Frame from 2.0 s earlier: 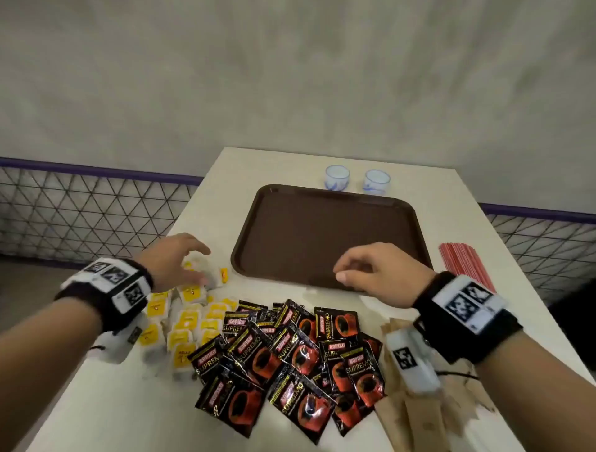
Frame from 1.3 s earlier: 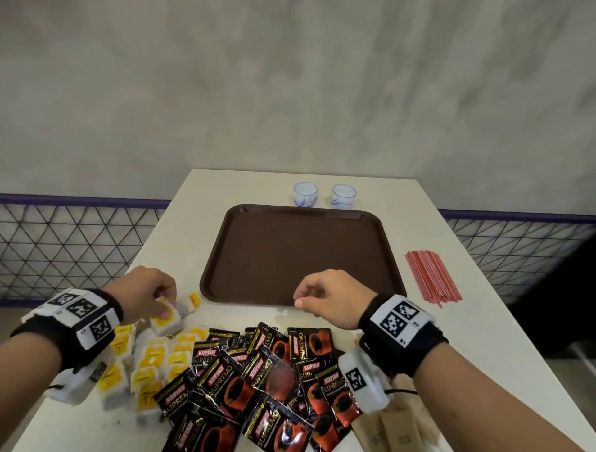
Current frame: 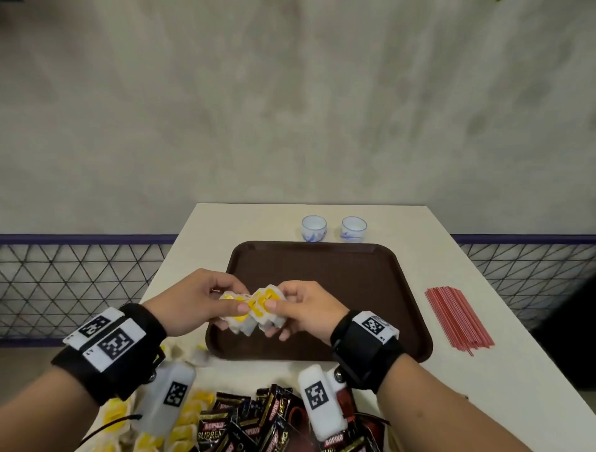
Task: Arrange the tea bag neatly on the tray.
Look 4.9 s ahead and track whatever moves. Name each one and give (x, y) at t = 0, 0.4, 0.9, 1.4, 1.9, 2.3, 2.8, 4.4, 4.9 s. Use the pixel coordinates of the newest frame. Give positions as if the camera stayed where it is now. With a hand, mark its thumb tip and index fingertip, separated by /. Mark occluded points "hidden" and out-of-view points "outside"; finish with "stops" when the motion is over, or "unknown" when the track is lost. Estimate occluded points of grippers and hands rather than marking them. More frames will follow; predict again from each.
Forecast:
small stack of yellow-tagged tea bags: (265, 307) (245, 312) (251, 278) (252, 246) (250, 250) stops
white tea bag with yellow tag: (237, 311) (210, 324) hidden hidden hidden hidden hidden hidden hidden
left hand: (249, 307)/(252, 304) (228, 321)/(225, 316) (212, 311)/(199, 313) (227, 260)/(225, 262) (235, 257)/(233, 255) (241, 256)/(239, 249) (244, 258)/(240, 249) unknown
right hand: (265, 301)/(265, 303) (247, 302)/(248, 306) (250, 271)/(250, 276) (253, 241)/(256, 242) (257, 237)/(257, 244) (248, 239)/(252, 243) (243, 252)/(250, 250) (261, 318)/(267, 314) (283, 324)/(287, 323)

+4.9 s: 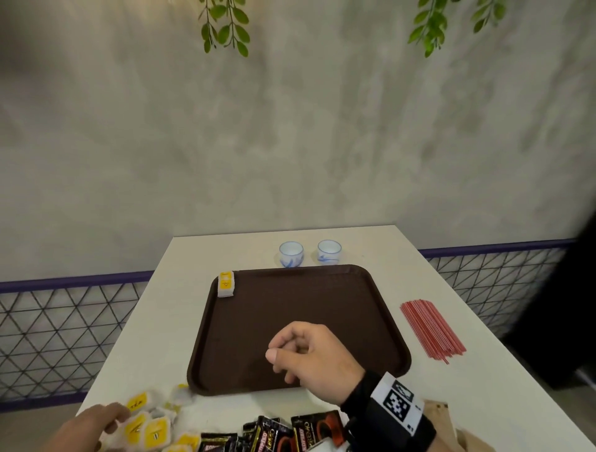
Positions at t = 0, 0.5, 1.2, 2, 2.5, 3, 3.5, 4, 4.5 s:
white tea bag with yellow tag: hidden hidden (214, 382) (247, 343) (252, 337) (236, 294) (230, 292) stops
white tea bag with yellow tag: hidden hidden (200, 368) (243, 324) (209, 309) (199, 312) (220, 303) (224, 303) (224, 301)
left hand: (134, 424)/(137, 417) outside (225, 377)/(219, 354) (241, 330)/(232, 320) (200, 302)/(207, 292) (195, 306)/(200, 302) (218, 296)/(223, 291) stops
right hand: (265, 350)/(269, 348) (267, 353)/(269, 351) (201, 387)/(199, 357) (238, 338)/(236, 328) (246, 335)/(241, 330) (230, 289)/(232, 287) (223, 289)/(229, 283) (234, 292)/(231, 281) (236, 294)/(232, 282)

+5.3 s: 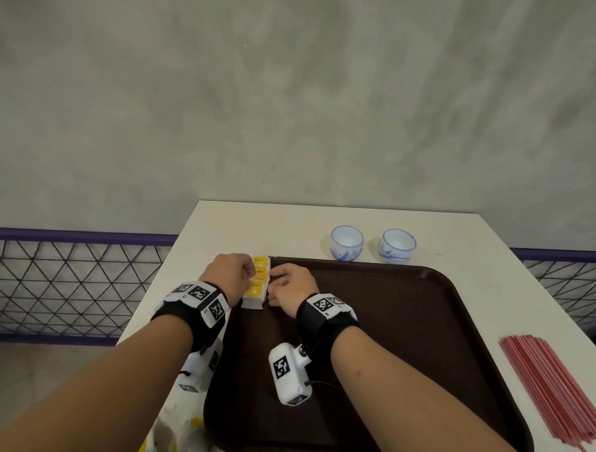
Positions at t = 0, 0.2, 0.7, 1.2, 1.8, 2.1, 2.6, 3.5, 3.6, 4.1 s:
white tea bag with yellow tag: hidden hidden hidden outside (200, 429) (227, 391) (255, 333) (249, 312) (250, 306) (250, 303)
pair of yellow-tagged tea bags: hidden hidden hidden hidden outside (204, 448) (266, 372) (298, 327) (296, 325) (273, 319)
left hand: (244, 277)/(252, 276) (239, 268)/(240, 260) outside outside outside (220, 432)/(224, 399) (253, 354)/(254, 336) (245, 311)/(247, 303) (246, 306)/(250, 298) (254, 285)/(252, 285)
right hand: (276, 287)/(267, 276) (276, 287)/(269, 276) (243, 315)/(241, 295) (200, 449)/(194, 422) outside/(185, 438) (211, 451)/(205, 419) (258, 364)/(250, 355) (292, 326)/(293, 325) (292, 325)/(292, 323) (269, 318)/(271, 317)

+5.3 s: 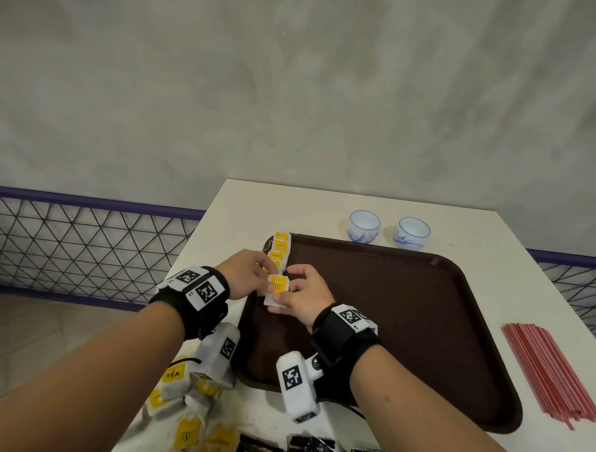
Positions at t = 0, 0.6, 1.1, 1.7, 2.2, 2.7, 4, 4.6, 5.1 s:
white tea bag with yellow tag: hidden hidden hidden (168, 389) (171, 389) (171, 393) (250, 321) (264, 303) (267, 295)
white tea bag with yellow tag: hidden hidden hidden (215, 386) (212, 390) (219, 392) (287, 319) (283, 315) (261, 312)
left hand: (274, 288)/(277, 275) (260, 278)/(251, 262) (220, 414)/(226, 371) (173, 371)/(179, 347) (183, 404)/(186, 379) (180, 411)/(169, 391) (246, 324)/(250, 310) (255, 304)/(261, 284) (218, 384)/(221, 363)
right hand: (271, 297)/(284, 271) (279, 300)/(288, 282) (262, 323)/(267, 307) (220, 406)/(222, 378) (228, 411)/(220, 394) (220, 395)/(215, 366) (285, 318)/(287, 313) (281, 315)/(286, 308) (257, 316)/(266, 300)

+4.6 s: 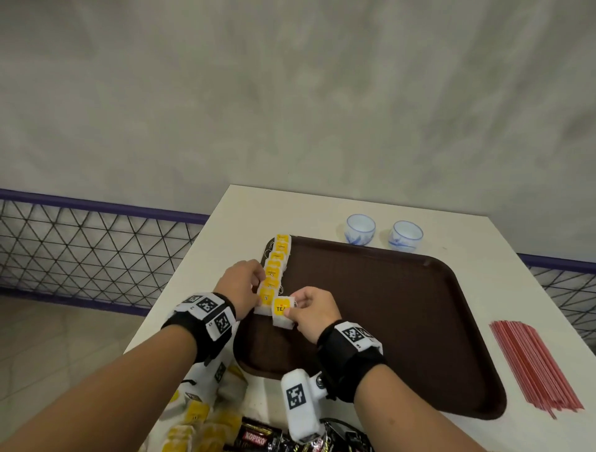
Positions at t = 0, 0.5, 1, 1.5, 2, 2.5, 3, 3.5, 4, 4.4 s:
white tea bag with yellow tag: (283, 311) (263, 308) (263, 309) (266, 303) stops
white tea bag with yellow tag: hidden hidden (219, 360) (248, 340) (268, 338) (268, 325) (273, 320) (278, 322) (261, 329) (260, 320)
white tea bag with yellow tag: hidden hidden hidden (255, 357) (293, 338) (312, 333) (321, 341) (320, 335) (328, 341) (327, 345)
left hand: (257, 300)/(263, 281) (223, 370)/(225, 352) (221, 368)/(211, 368) (256, 353)/(254, 338) (276, 352)/(271, 321) (264, 321)/(264, 317) (266, 324)/(284, 309) (286, 340)/(287, 323) (267, 333)/(265, 324) (260, 321)/(257, 291)
right hand: (281, 310)/(286, 303) (259, 311)/(268, 296) (255, 322)/(262, 308) (253, 327)/(243, 318) (288, 330)/(283, 313) (307, 328)/(304, 313) (304, 334)/(303, 318) (294, 329)/(293, 327) (305, 336)/(304, 336) (305, 333)/(305, 327)

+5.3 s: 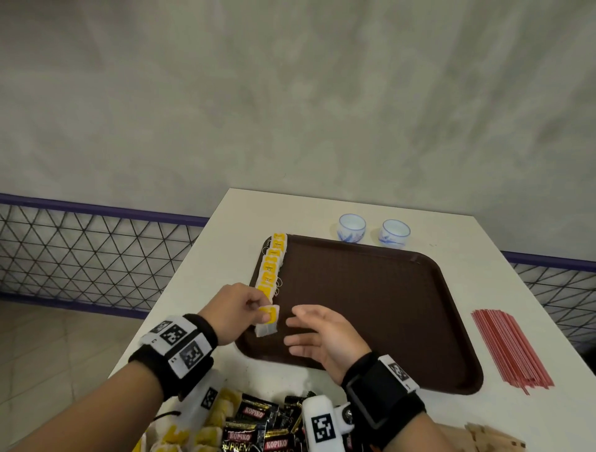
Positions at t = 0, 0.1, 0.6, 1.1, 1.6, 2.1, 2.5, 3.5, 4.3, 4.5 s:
white tea bag with yellow tag: hidden hidden hidden (198, 404) (224, 379) (264, 353) (265, 346) (252, 316) (258, 325) hidden
white tea bag with yellow tag: hidden hidden hidden (226, 403) (236, 376) (266, 328) (275, 325) (302, 330) (293, 328) (285, 321)
left hand: (270, 313)/(271, 312) (264, 317)/(266, 311) (245, 310)/(242, 284) (205, 419)/(201, 431) (238, 383)/(240, 368) (260, 336)/(260, 319) (263, 353)/(259, 327) (248, 311)/(249, 307) (279, 314)/(275, 299) (290, 338)/(282, 320)
right hand: (295, 309)/(289, 310) (297, 311)/(291, 311) (288, 326)/(287, 319) (222, 407)/(223, 387) (228, 380)/(234, 378) (268, 335)/(264, 329) (276, 332)/(273, 330) (307, 328)/(304, 324) (297, 329)/(294, 323) (289, 328)/(285, 324)

